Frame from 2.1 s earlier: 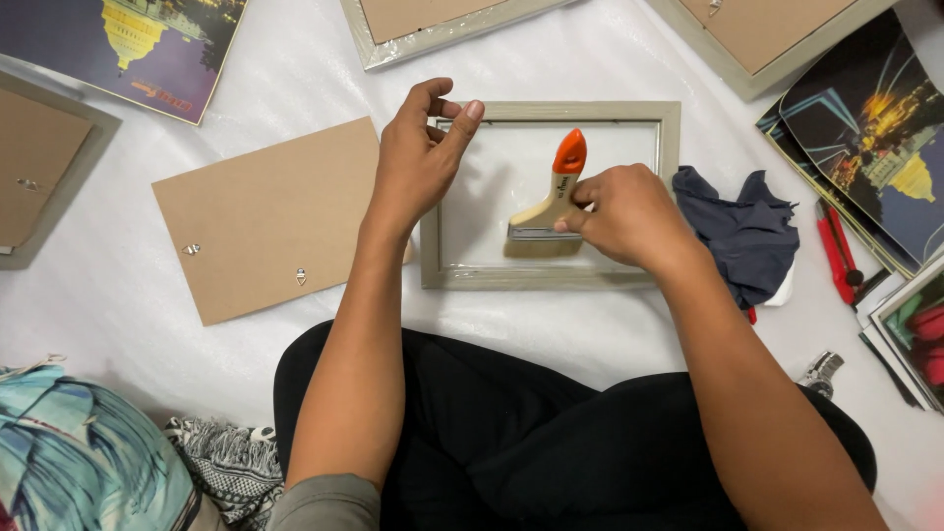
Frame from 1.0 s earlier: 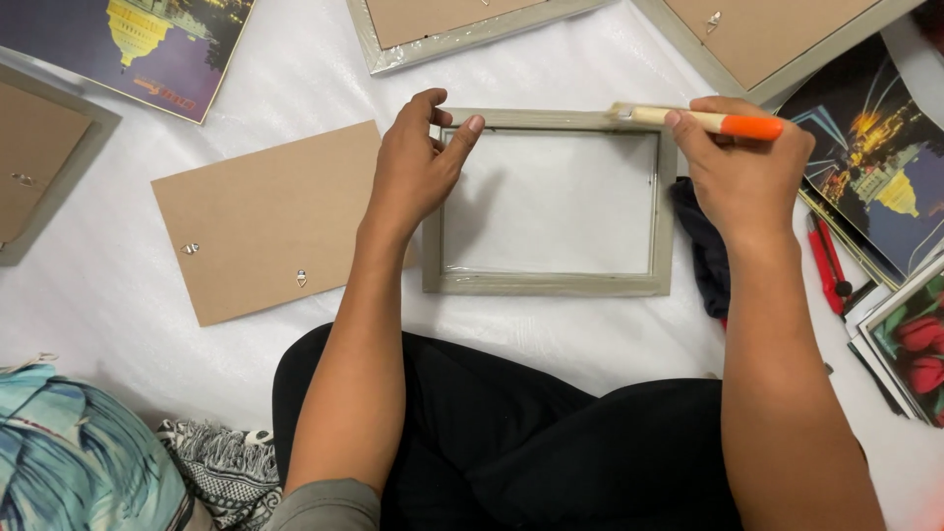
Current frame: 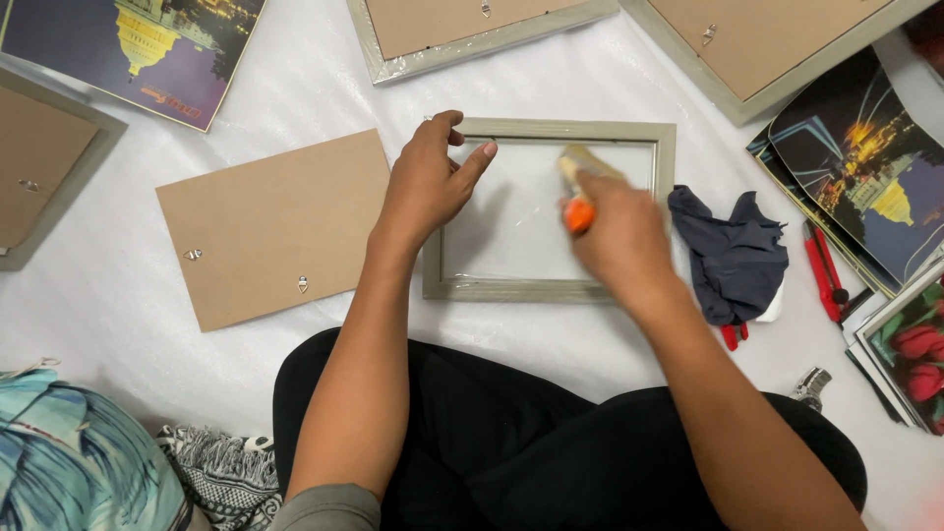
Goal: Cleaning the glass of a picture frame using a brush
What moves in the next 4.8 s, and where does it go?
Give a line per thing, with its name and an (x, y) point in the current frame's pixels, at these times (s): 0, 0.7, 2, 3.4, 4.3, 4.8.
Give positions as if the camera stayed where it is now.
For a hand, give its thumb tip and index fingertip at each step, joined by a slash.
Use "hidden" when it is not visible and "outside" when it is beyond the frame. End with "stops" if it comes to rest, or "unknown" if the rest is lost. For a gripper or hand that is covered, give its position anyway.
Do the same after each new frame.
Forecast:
wooden paintbrush with orange handle tip: (581, 183) (573, 190) (525, 182) (543, 218) (615, 191) (587, 132)
left hand: (488, 146)/(453, 122) (478, 147)/(449, 122) (497, 189)/(526, 164) (539, 247)/(518, 242) (610, 207)/(620, 194) (570, 142)/(579, 127)
right hand: (576, 216)/(575, 176) (573, 242)/(553, 181) (561, 234)/(544, 174) (653, 162)/(652, 121) (766, 146)/(773, 97) (768, 148)/(768, 102)

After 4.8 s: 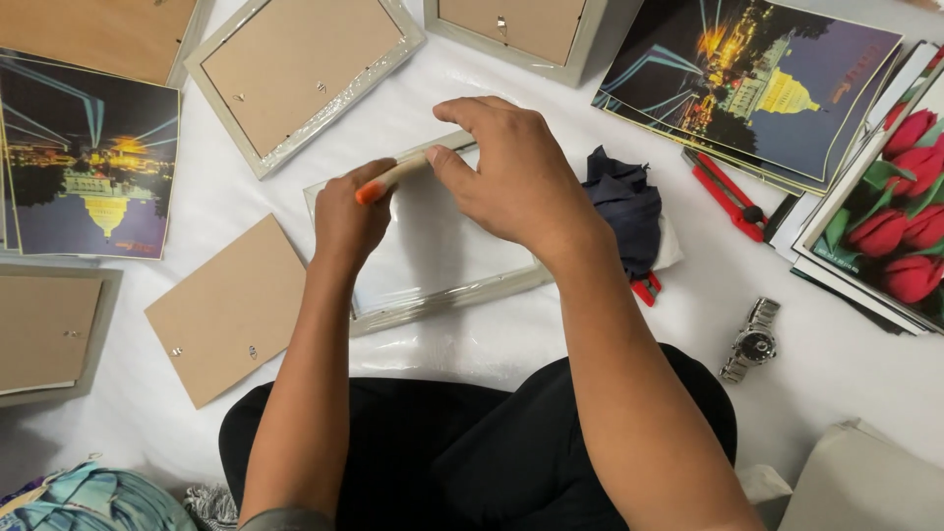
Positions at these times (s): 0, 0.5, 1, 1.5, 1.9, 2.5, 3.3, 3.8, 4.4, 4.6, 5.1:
wooden paintbrush with orange handle tip: (401, 171) (389, 246) (359, 265) (329, 273) (311, 217) (401, 248) (346, 270) (358, 256) (349, 237) (351, 248) (432, 189)
left hand: (388, 186)/(395, 169) (384, 265)/(385, 261) (355, 283)/(362, 261) (329, 292)/(319, 284) (319, 232)/(311, 210) (422, 249)/(411, 237) (309, 224)/(295, 210) (296, 222)/(285, 213) (316, 229)/(315, 216) (321, 228)/(317, 215) (324, 224)/(320, 214)
right hand: (442, 155)/(443, 114) (434, 165)/(435, 126) (428, 169)/(429, 131) (427, 185)/(429, 147) (415, 200)/(417, 168) (353, 272)/(378, 218) (353, 289)/(347, 274) (360, 256)/(357, 247) (350, 233)/(351, 224) (352, 244)/(353, 235) (436, 181)/(435, 177)

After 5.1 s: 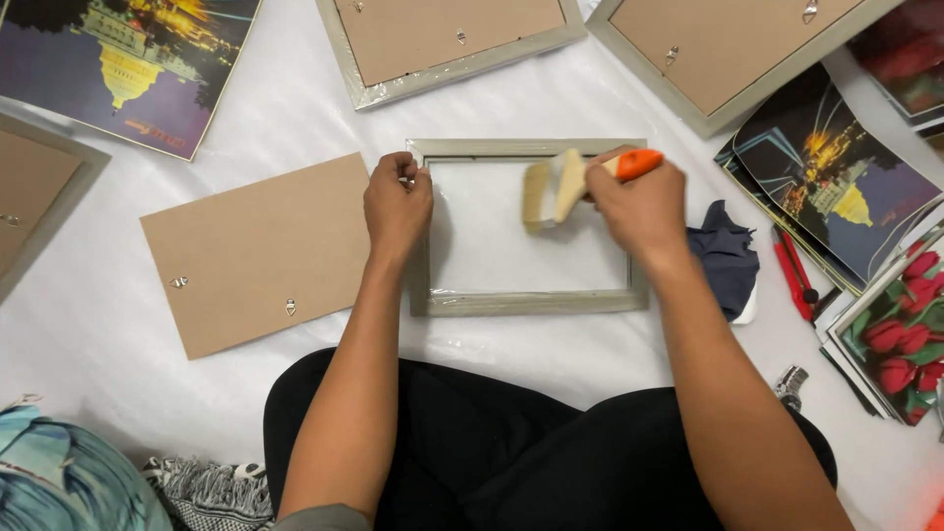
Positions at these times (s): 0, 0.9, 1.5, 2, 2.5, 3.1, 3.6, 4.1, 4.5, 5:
wooden paintbrush with orange handle tip: (581, 180) (637, 214) (541, 228) (503, 237) (567, 203) (566, 210) (465, 268) (474, 252) (478, 246) (488, 215)
right hand: (594, 175)/(588, 169) (642, 208)/(648, 213) (550, 228)/(543, 218) (501, 254)/(498, 243) (567, 203)/(564, 197) (568, 210)/(566, 206) (474, 281)/(461, 270) (487, 257)/(475, 244) (486, 250)/(476, 237) (498, 214)/(492, 199)

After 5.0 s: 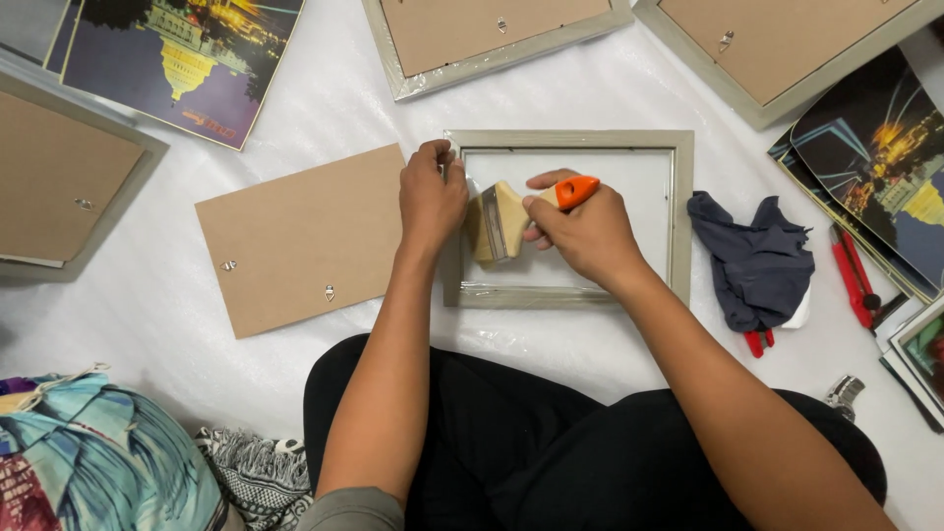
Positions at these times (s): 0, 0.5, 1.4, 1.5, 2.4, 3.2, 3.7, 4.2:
wooden paintbrush with orange handle tip: (522, 211) (569, 175) (584, 209) (623, 200) (650, 204) (605, 222) (627, 212) (618, 222)
left hand: (456, 164)/(447, 147) (462, 172)/(446, 151) (464, 173)/(446, 152) (464, 172)/(446, 151) (463, 175)/(447, 155) (607, 254)/(593, 246) (630, 246)/(631, 228) (608, 259)/(603, 247)
right hand: (533, 209)/(527, 194) (579, 176)/(582, 163) (601, 213)/(586, 198) (642, 201)/(629, 189) (659, 204)/(651, 196) (625, 202)/(651, 137) (713, 143)/(724, 118) (730, 138)/(735, 111)

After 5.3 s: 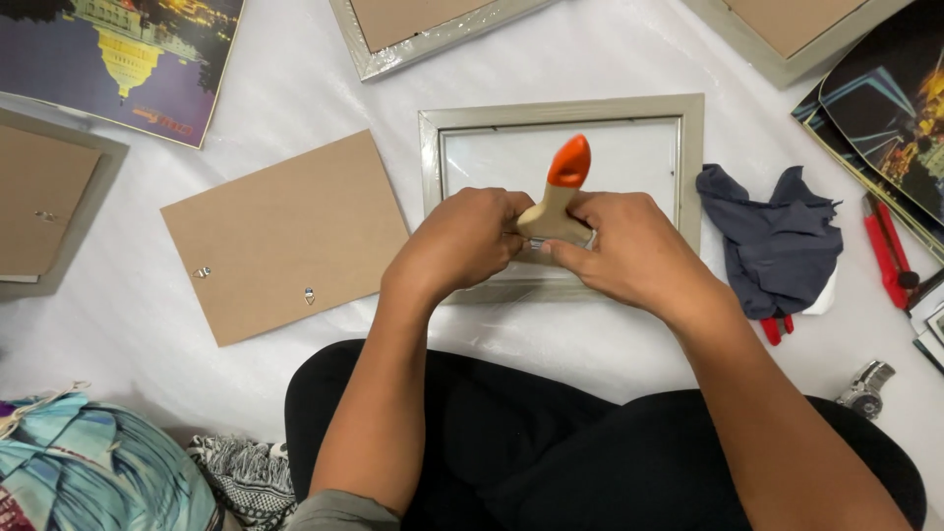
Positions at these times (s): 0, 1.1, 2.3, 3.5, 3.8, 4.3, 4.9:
wooden paintbrush with orange handle tip: (555, 207) (622, 141) (505, 225) (537, 166) (707, 142) (709, 137) (576, 218)
left hand: (514, 248)/(525, 240) (430, 130)/(406, 94) (440, 133)/(411, 94) (442, 138)/(414, 105) (444, 140)/(414, 108) (446, 143)/(417, 109) (451, 147)/(421, 115)
right hand: (550, 248)/(575, 238) (612, 160)/(624, 123) (494, 238)/(490, 213) (535, 175)/(540, 147) (707, 147)/(710, 117) (714, 143)/(710, 121) (561, 240)/(571, 235)

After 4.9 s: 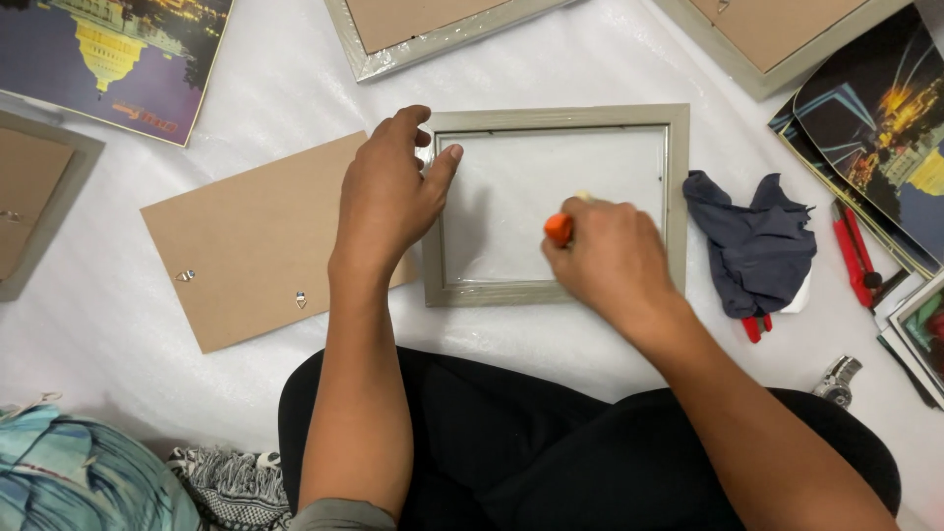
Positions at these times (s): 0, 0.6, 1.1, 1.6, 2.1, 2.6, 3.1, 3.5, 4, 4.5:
wooden paintbrush with orange handle tip: (572, 218) (508, 214) (503, 238) (509, 231) (541, 188) (558, 176) (547, 172) (593, 140) (504, 130) (481, 115)
left hand: (451, 149)/(419, 118) (447, 146)/(416, 109) (447, 146)/(417, 109) (443, 144)/(395, 86) (451, 160)/(407, 104) (575, 241)/(544, 172) (575, 195)/(560, 190) (633, 155)/(605, 167) (538, 146)/(524, 151) (507, 135)/(498, 146)
right hand: (559, 240)/(567, 235) (510, 227)/(500, 197) (506, 242)/(492, 226) (515, 235)/(501, 219) (547, 198)/(540, 175) (538, 196)/(550, 177) (803, 81)/(805, 44) (932, 63)/(892, 49) outside outside

